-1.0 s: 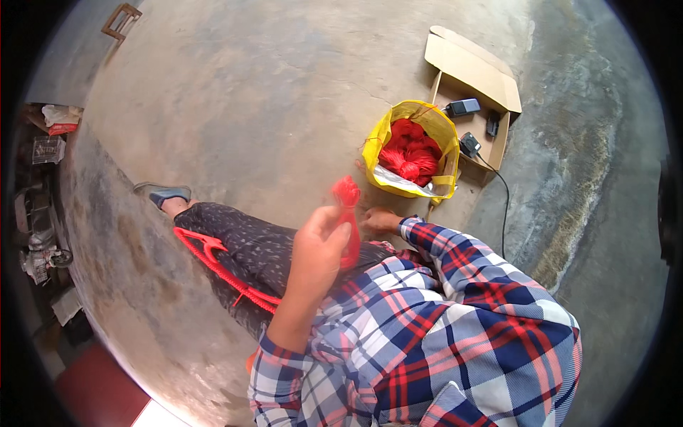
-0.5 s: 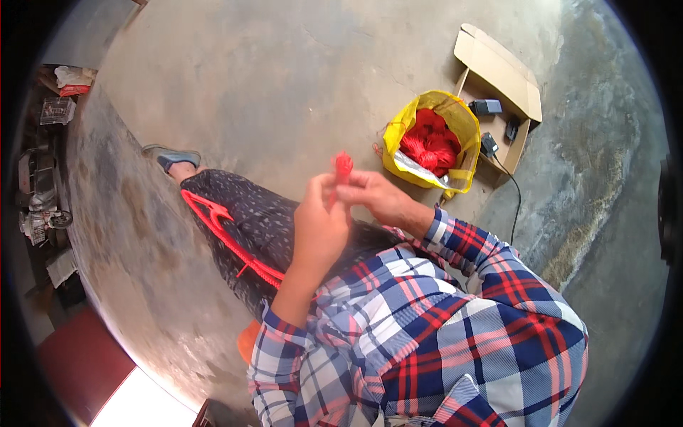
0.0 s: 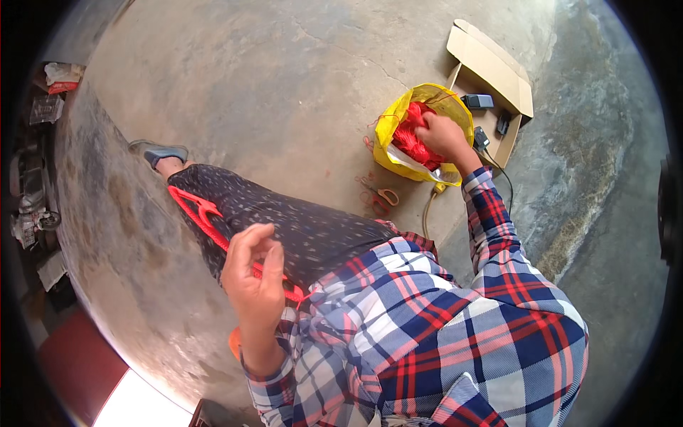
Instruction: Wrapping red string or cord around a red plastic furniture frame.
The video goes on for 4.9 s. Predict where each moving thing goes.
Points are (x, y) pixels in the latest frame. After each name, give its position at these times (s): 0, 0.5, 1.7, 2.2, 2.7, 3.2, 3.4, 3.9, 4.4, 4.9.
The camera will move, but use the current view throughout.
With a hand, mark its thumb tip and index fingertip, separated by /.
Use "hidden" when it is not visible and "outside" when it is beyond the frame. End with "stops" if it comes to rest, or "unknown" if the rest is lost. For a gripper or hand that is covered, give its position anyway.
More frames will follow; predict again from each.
red square plastic frame with inner ring: (219, 235) (235, 250) (204, 265) (207, 332) (208, 327) (209, 326) (212, 324) (225, 271) (216, 281) (219, 292)
left hand: (278, 247)/(269, 230) (245, 265)/(234, 247) (260, 269)/(238, 266) (159, 303)/(146, 290) (165, 303)/(148, 291) (159, 294)/(155, 277) (154, 283)/(150, 269) (134, 336)/(138, 315) (149, 327)/(165, 302) (177, 335)/(186, 317)
right hand: (416, 131)/(421, 128) (300, 210)/(299, 209) (232, 158)/(226, 182) (196, 242)/(206, 260) (200, 240)/(209, 258) (164, 226)/(167, 238) (152, 215)/(152, 229) (197, 138)/(188, 155) (206, 131)/(197, 147) (212, 167)/(210, 181)

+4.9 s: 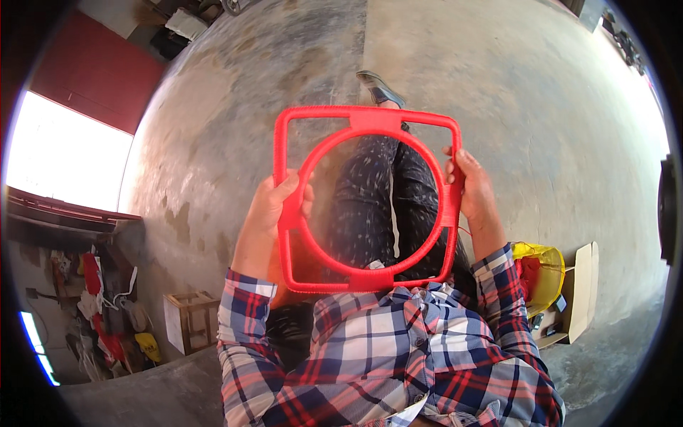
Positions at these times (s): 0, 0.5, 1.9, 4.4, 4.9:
red square plastic frame with inner ring: (369, 201) (349, 186) (273, 268) stops
left hand: (297, 173)/(311, 176) (275, 189)/(288, 187) (252, 307)/(262, 300) (345, 328)/(340, 322) (345, 329)/(340, 321)
right hand: (463, 149)/(447, 151) (445, 183)/(429, 183) (560, 412)/outside unknown

